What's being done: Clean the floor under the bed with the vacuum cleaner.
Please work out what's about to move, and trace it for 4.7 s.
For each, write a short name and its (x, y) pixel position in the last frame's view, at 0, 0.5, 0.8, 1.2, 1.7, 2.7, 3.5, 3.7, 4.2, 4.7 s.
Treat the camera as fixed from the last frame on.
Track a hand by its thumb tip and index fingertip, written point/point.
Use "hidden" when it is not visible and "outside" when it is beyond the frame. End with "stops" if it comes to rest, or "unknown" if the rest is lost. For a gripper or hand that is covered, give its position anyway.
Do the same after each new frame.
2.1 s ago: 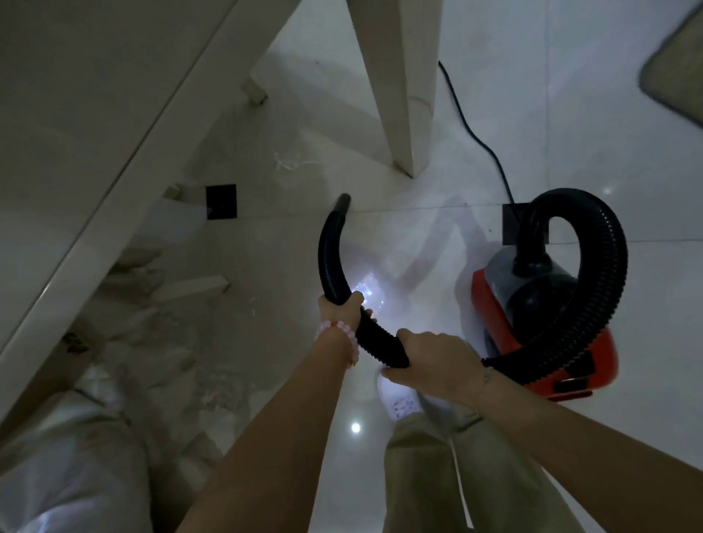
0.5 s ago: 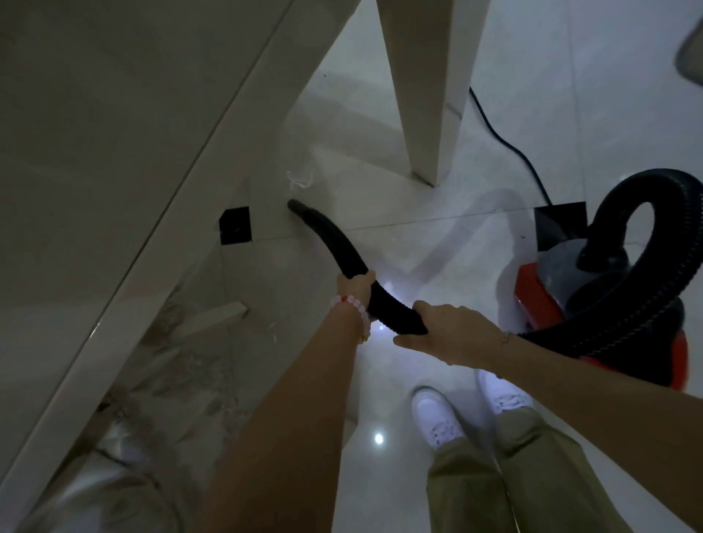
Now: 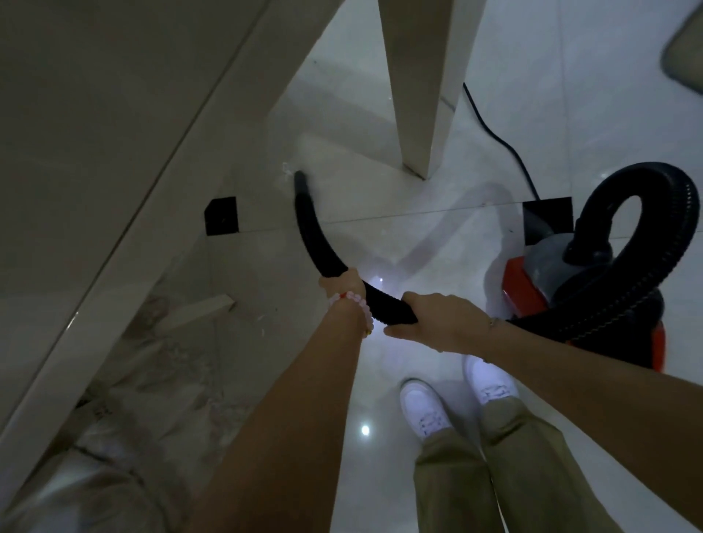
black ribbed vacuum hose: (527, 330) (525, 346) (534, 360) (552, 385) (558, 409) (515, 447) (505, 439) (534, 451) (541, 461) (607, 471)
right hand: (384, 327)/(408, 316) (390, 349)/(414, 334) (398, 364)/(422, 347) (418, 401)/(433, 373) (437, 472)/(437, 432) (378, 478)/(398, 454) (372, 474)/(392, 443) (395, 485)/(411, 450) (387, 476)/(400, 462) (416, 448)/(438, 440)

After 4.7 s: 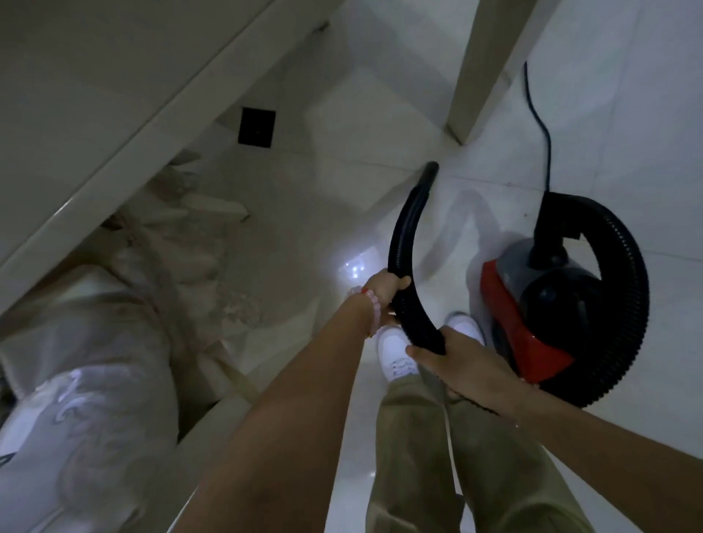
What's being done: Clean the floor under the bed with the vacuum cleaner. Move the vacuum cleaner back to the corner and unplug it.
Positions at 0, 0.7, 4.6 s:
red and black canister vacuum cleaner: (546, 313) (546, 313) (635, 296)
black ribbed vacuum hose: (560, 390) (501, 283) outside
left hand: (407, 282)/(406, 281) (328, 219)/(322, 232) (615, 197)/(624, 203)
right hand: (405, 342)/(422, 347) (385, 280)/(394, 256) outside

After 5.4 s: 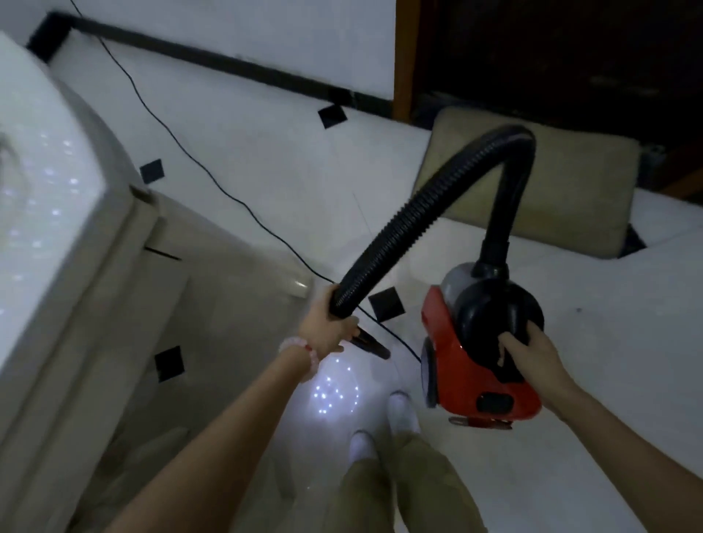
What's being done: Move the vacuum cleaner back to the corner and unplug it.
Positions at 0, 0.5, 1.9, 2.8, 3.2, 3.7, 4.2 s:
red and black canister vacuum cleaner: (481, 346) (517, 88) outside outside outside outside outside
black ribbed vacuum hose: (423, 209) outside outside outside outside outside outside
left hand: (356, 320)/(351, 291) (269, 133)/(250, 111) outside outside outside outside outside
right hand: (499, 333)/(500, 330) (527, 73)/(528, 87) outside outside outside outside outside

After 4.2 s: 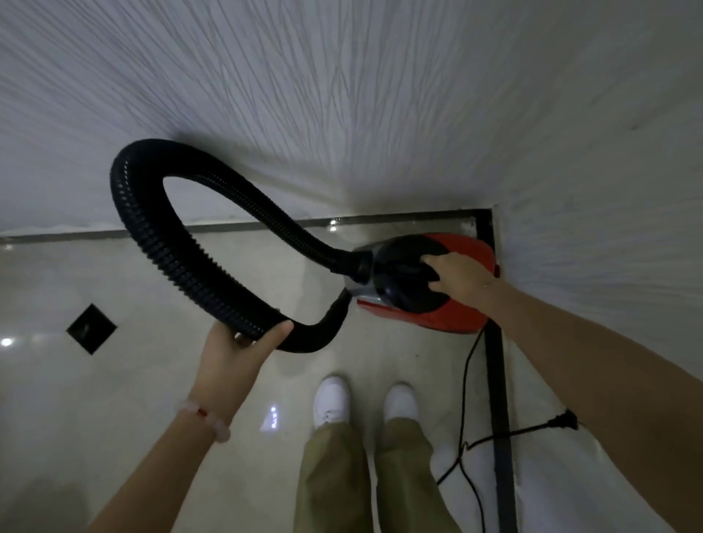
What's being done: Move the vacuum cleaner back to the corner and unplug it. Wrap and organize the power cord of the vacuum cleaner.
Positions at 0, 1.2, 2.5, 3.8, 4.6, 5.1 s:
red and black canister vacuum cleaner: (423, 280) (428, 255) (426, 254) stops
black ribbed vacuum hose: (141, 209) (161, 223) (217, 274) (249, 495) stops
black power cord with plug: (464, 445) (464, 445) (464, 445) (464, 445) (448, 459) (453, 513)
left hand: (290, 326)/(281, 317) (273, 322)/(241, 290) (308, 364)/(289, 348) (474, 423)/(477, 423) (434, 284)/(467, 243) (481, 456)/(514, 463)
right hand: (429, 283)/(420, 254) (448, 264)/(439, 235) (460, 290)/(461, 256) (539, 434)/(534, 425) (472, 425)/(459, 422) (483, 453)/(470, 465)

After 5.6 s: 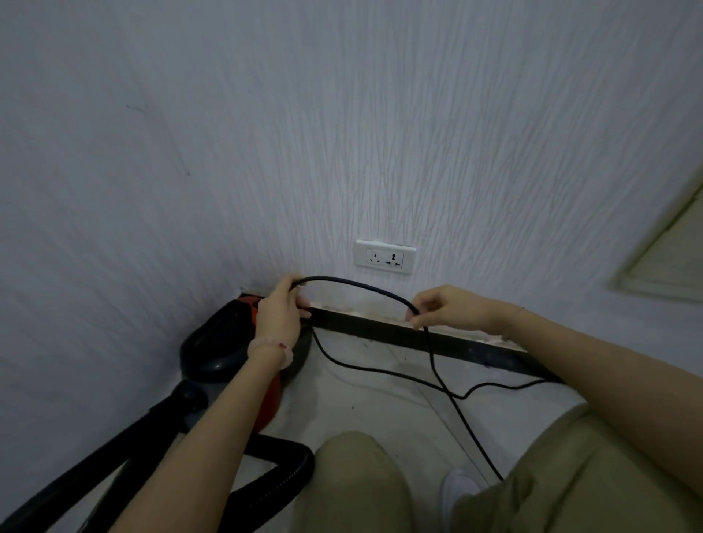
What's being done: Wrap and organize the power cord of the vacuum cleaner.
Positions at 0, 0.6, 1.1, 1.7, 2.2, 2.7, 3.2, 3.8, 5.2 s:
black power cord with plug: (406, 306) (399, 306) (346, 309) (361, 342) (350, 298) (343, 275) (342, 294) (277, 249) (336, 274)
left hand: (293, 287)/(309, 285) (383, 293)/(367, 291) (274, 260)/(294, 263) (367, 298)/(369, 298) (367, 276)/(367, 276) (361, 262)/(361, 256) (354, 269)/(358, 251) (236, 197)/(242, 204) (340, 247)/(340, 239)
right hand: (410, 322)/(405, 324) (388, 285)/(386, 287) (398, 352)/(401, 361) (393, 322)/(391, 315) (414, 304)/(412, 307) (403, 278)/(384, 271) (395, 303)/(387, 321) (418, 368)/(420, 378) (400, 256)/(380, 233)

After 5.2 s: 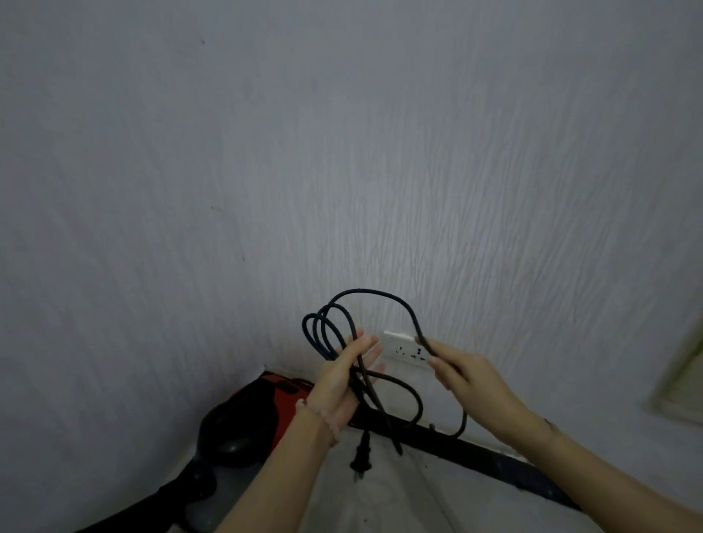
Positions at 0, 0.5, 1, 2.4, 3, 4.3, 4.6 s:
black power cord with plug: (362, 363) (373, 374) (360, 390) (345, 413) (378, 423) (287, 411) (320, 398)
left hand: (373, 339)/(373, 332) (387, 345)/(392, 336) (358, 347)/(356, 356) (349, 379)/(341, 386) (390, 394)/(392, 395) (311, 420)/(309, 416) (332, 396)/(337, 387)
right hand: (429, 354)/(411, 330) (406, 396)/(394, 383) (405, 386)/(385, 390) (400, 407)/(388, 378) (385, 428)/(376, 418) (350, 377)/(350, 367) (349, 396)/(336, 393)

